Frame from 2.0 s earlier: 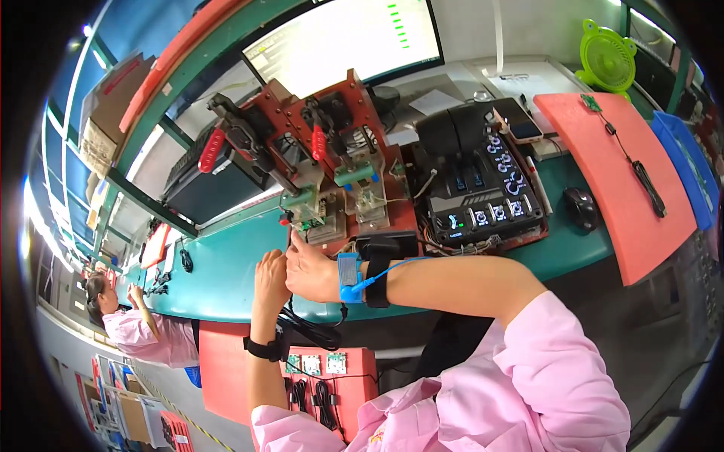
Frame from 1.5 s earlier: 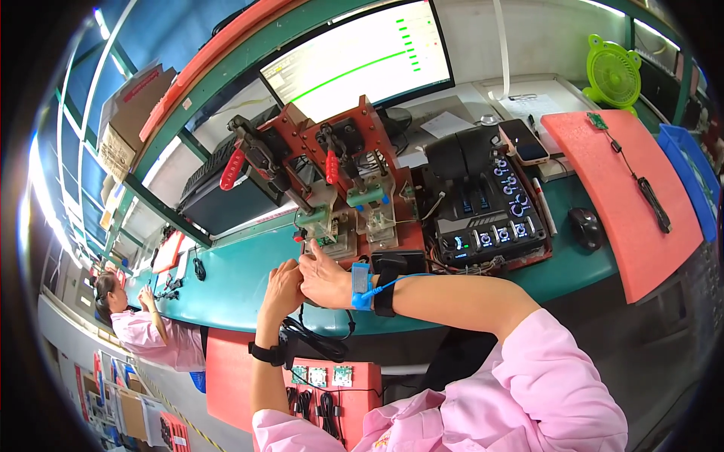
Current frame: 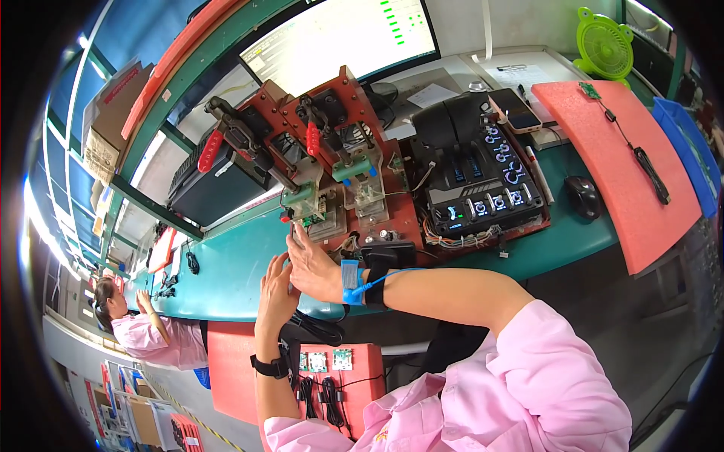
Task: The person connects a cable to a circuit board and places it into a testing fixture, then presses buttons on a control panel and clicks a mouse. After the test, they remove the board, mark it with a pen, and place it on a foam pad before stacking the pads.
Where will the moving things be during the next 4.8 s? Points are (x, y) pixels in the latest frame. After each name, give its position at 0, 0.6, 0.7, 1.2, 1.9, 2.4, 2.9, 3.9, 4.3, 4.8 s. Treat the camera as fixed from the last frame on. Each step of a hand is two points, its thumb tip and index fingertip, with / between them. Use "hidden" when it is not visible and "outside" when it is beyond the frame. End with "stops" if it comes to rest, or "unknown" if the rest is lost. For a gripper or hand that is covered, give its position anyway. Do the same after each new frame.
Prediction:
coiled black USB cable: (315, 329) (322, 329) (326, 329) (295, 318) stops
left hand: (295, 286)/(294, 260) (304, 290)/(304, 265) (314, 284)/(304, 255) (307, 281)/(314, 257) (359, 272)/(353, 249) (356, 250)/(355, 248) (350, 260)/(345, 256) (351, 269)/(329, 250) unknown
right hand: (304, 277)/(305, 266) (314, 289)/(315, 276) (326, 302)/(325, 289) (345, 295)/(336, 263) (410, 309)/(403, 291) (444, 298)/(443, 295) (445, 307)/(444, 305) (384, 287)/(371, 251) (386, 285)/(368, 253) (419, 307)/(399, 281)

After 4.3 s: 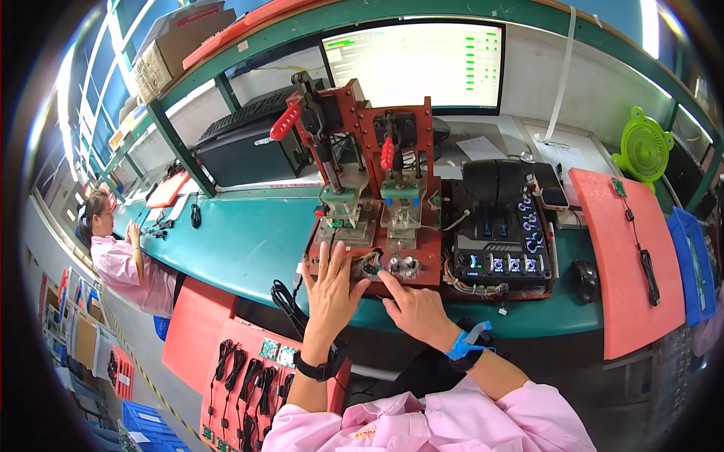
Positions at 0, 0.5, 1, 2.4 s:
right hand: (390, 305)/(385, 270) (412, 335)/(403, 306) (420, 348)/(411, 329) (453, 358)/(448, 347)

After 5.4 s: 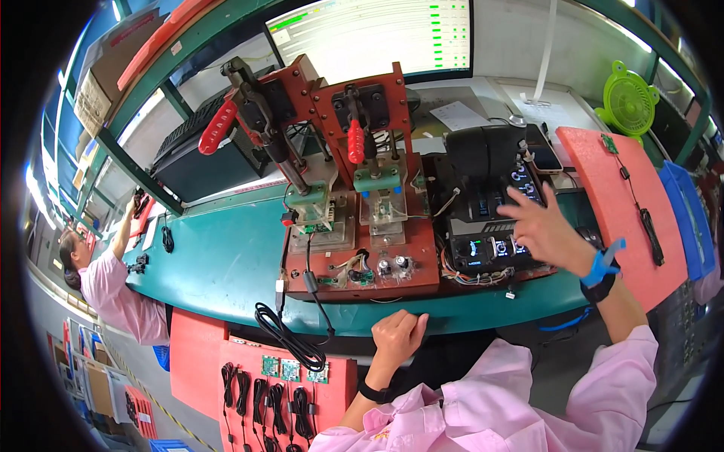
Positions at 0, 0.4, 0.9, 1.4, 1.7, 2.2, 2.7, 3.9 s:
right hand: (526, 251)/(532, 244) (539, 239)/(542, 231) (530, 222)/(536, 217) (532, 222)/(534, 215) (535, 210)/(538, 202) (538, 210)/(538, 204) (528, 191)/(529, 188) (446, 141)/(455, 119)

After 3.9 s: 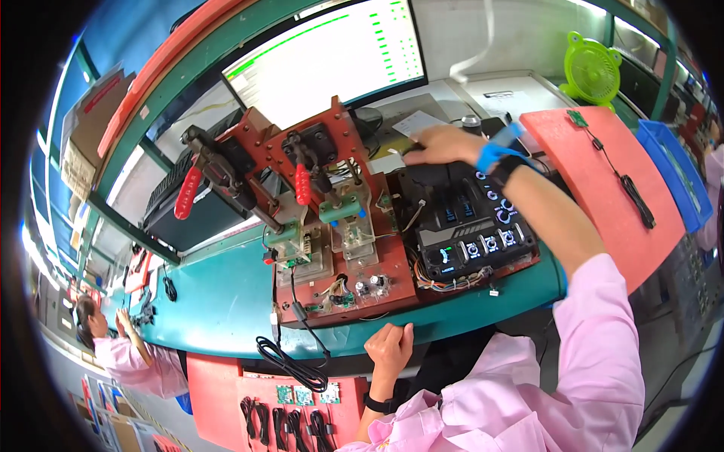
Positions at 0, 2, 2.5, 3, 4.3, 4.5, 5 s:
right hand: (407, 155)/(414, 131) (445, 242)/(443, 181) (378, 161)/(403, 151) (373, 148)/(399, 149) (381, 137)/(397, 140) (425, 120)/(437, 127) (554, 231)/(562, 213)

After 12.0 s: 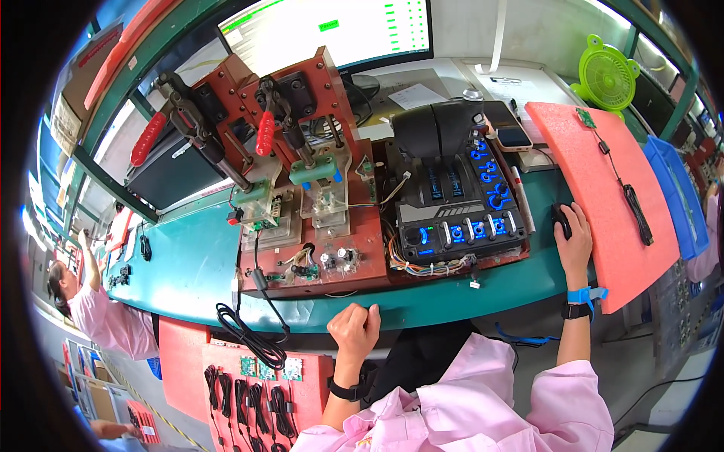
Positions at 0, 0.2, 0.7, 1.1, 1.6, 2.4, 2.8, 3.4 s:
coiled black USB cable: (250, 337) (250, 337) (259, 348) (338, 369) (358, 349) (331, 369) (328, 362) (345, 393)
green circuit board: (264, 219) (264, 219) (264, 219) (264, 219) (264, 219) (264, 219) (269, 209) (180, 298)
red-handled toggle clamp lever: (148, 139) (148, 139) (148, 139) (148, 139) (158, 2) hidden hidden hidden
left hand: (372, 306)/(361, 324) (314, 319)/(306, 324) (249, 303)/(239, 312) (235, 315)/(213, 290) (183, 21)/(175, 17) (224, 241)/(219, 223) (268, 217)/(273, 185) (203, 296)/(183, 273)
right hand: (561, 224)/(565, 207) (561, 221)/(566, 205) (359, 328)/(348, 319) (337, 365)/(315, 344) (360, 358)/(341, 334) (326, 356)/(305, 315) (323, 343)/(306, 300) (346, 381)/(318, 365)

